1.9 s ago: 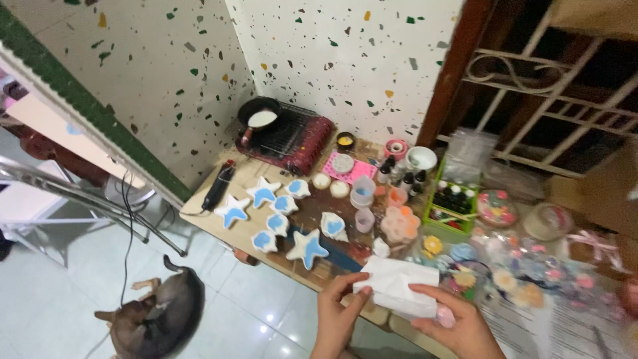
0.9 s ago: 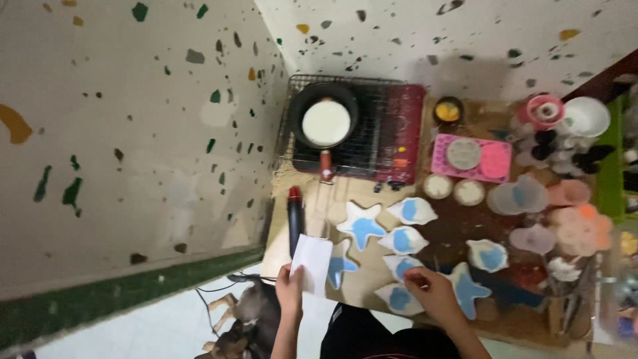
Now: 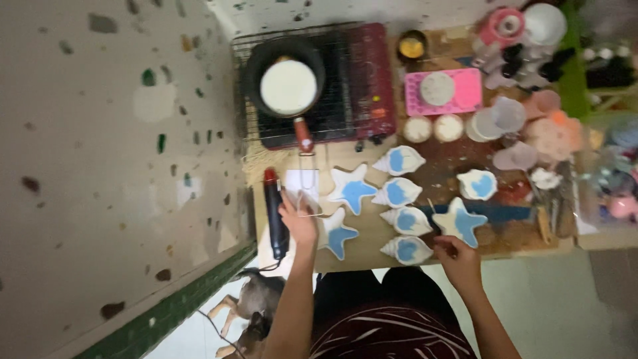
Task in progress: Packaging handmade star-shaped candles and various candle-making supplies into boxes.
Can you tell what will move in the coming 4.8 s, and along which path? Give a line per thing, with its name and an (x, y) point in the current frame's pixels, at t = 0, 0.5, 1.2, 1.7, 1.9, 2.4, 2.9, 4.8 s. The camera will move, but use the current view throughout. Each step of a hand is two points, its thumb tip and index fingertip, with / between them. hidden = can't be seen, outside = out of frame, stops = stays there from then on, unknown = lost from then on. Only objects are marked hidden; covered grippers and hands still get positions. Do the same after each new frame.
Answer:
blue and white shell candle: (407, 250) (407, 250) (404, 249) (424, 262) (494, 293) outside outside outside
left hand: (305, 207)/(301, 190) (351, 238)/(333, 211) (352, 245)/(341, 217) (355, 249)/(353, 243) (426, 256)/(435, 263) outside outside outside
right hand: (436, 248)/(437, 240) (409, 271)/(433, 241) (400, 264)/(421, 237) (413, 276)/(440, 248) (480, 316)/(512, 267) outside outside unknown

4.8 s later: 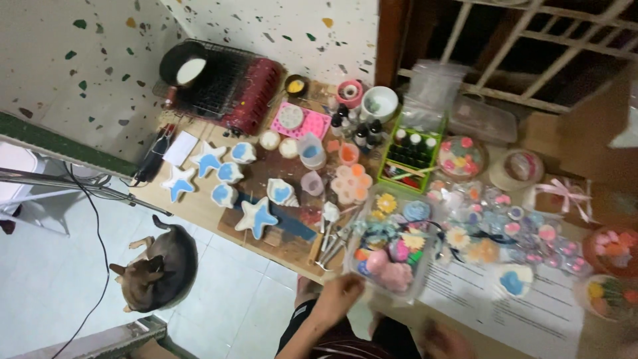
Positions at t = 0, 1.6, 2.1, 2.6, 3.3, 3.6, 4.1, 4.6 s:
blue and white shell candle: (514, 280) (514, 280) (514, 280) (518, 276) (532, 268) stops
blue and white shell candle: (282, 192) (465, 261) (557, 297) (565, 291) stops
blue and white shell candle: (224, 195) (224, 195) hidden hidden (481, 294) (503, 311) outside (564, 355)

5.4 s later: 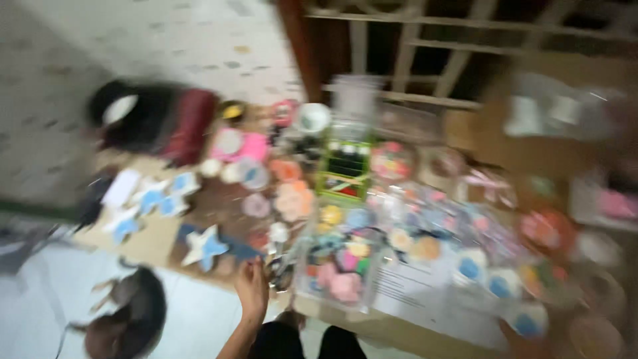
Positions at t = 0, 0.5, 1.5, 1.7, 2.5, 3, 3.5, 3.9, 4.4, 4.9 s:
blue and white shell candle: (171, 205) (171, 205) (170, 217) (158, 221) (152, 216) (300, 265) (438, 332) (471, 331) (485, 315) (484, 322)
left hand: (260, 259)/(266, 270) (139, 233)/(138, 229) (154, 228)/(158, 213) (146, 230)/(153, 223) (146, 224)/(178, 207) (274, 294)/(270, 241) (381, 353)/(393, 354) (266, 247)/(276, 257) (175, 241)/(162, 233) (190, 204)/(178, 174)
right hand: (459, 318)/(460, 304) (300, 263)/(299, 258) (201, 218)/(203, 219) (189, 218)/(192, 217) (194, 209)/(200, 197) (322, 292)/(335, 262) (435, 331)/(432, 303) (451, 324)/(482, 340) (441, 302)/(475, 297) (337, 263)/(347, 259)

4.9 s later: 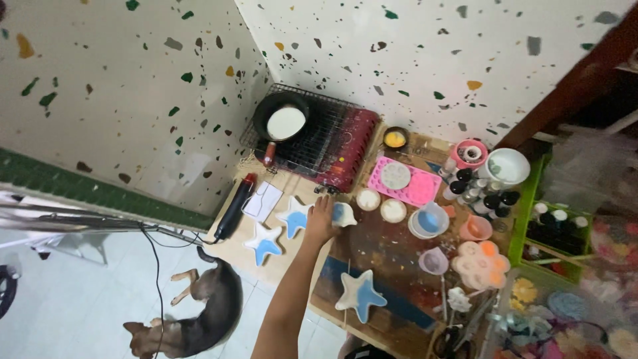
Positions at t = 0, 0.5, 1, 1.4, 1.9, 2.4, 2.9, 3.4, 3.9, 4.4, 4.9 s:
blue and white shell candle: (341, 213) (346, 217) (516, 329) outside outside outside outside outside stops
blue and white starfish candle: (360, 294) (360, 294) (360, 294) (360, 294) (360, 294) (360, 294) (360, 294) (360, 294) (357, 292) outside outside
left hand: (339, 231)/(332, 196) (349, 231)/(340, 201) outside/(520, 296) outside outside outside (402, 298)/(400, 290) (319, 281)/(327, 284) (327, 274)/(338, 284) (493, 317)/(510, 315) outside
right hand: (522, 342)/(529, 337) (395, 260)/(396, 251) (549, 346)/(515, 317) outside outside outside outside (385, 295)/(384, 293) (385, 304)/(387, 307) outside outside

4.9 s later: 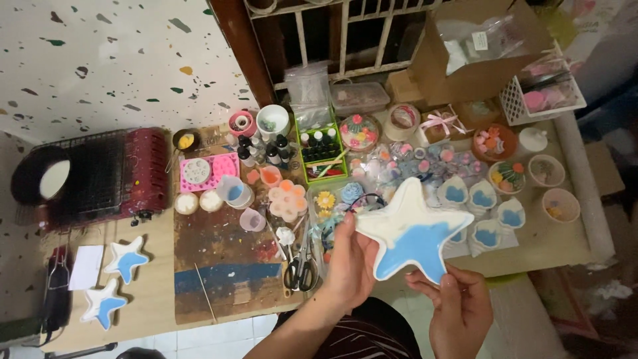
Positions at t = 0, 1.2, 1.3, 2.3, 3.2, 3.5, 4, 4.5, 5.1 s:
blue and white starfish candle: (126, 258) (126, 258) (126, 258) (126, 258) (118, 262) (102, 262) (247, 257) (506, 327) (562, 234)
blue and white starfish candle: (104, 303) (104, 303) (104, 303) (104, 303) (102, 304) (93, 309) (185, 275) (397, 289) (481, 242)
left hand: (346, 215)/(388, 210) (182, 290)/(194, 290) (180, 292)/(193, 288) (140, 321)/(133, 328) (117, 311)/(126, 317) (111, 316)/(120, 323) (193, 290)/(197, 290) (377, 296)/(380, 288) (461, 255)/(458, 253)
right hand: (448, 276)/(444, 265) (435, 254)/(428, 250) (433, 252)/(427, 247) unknown

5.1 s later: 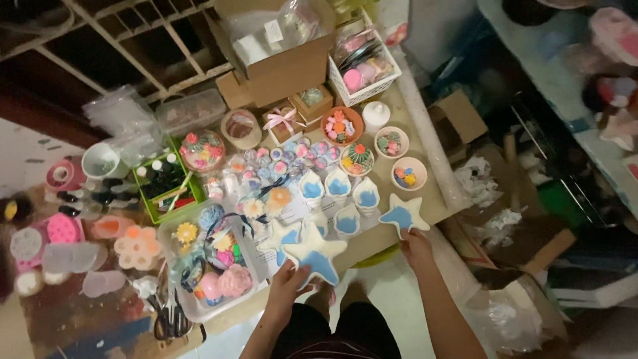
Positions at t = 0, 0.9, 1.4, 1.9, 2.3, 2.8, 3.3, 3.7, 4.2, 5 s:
blue and white starfish candle: (314, 253) (380, 242) (377, 236) (374, 237) (374, 237) (369, 235) (368, 234) (371, 233) (369, 236) (386, 245)
left hand: (305, 269)/(309, 264) (375, 251)/(372, 242) (372, 247)/(362, 241) (358, 228)/(329, 236) (354, 224)/(325, 224) (351, 227)/(319, 220) (352, 226)/(318, 215) (350, 227)/(321, 212) (350, 232)/(324, 212) (324, 253)/(321, 236)
right hand: (404, 229)/(402, 229) (416, 228)/(414, 229) (403, 238)/(404, 234) (366, 215)/(377, 182) (358, 210)/(369, 177) (367, 246)/(374, 207) (364, 253)/(372, 209) (371, 251)/(374, 212) (368, 253)/(368, 219) (353, 244)/(331, 247)

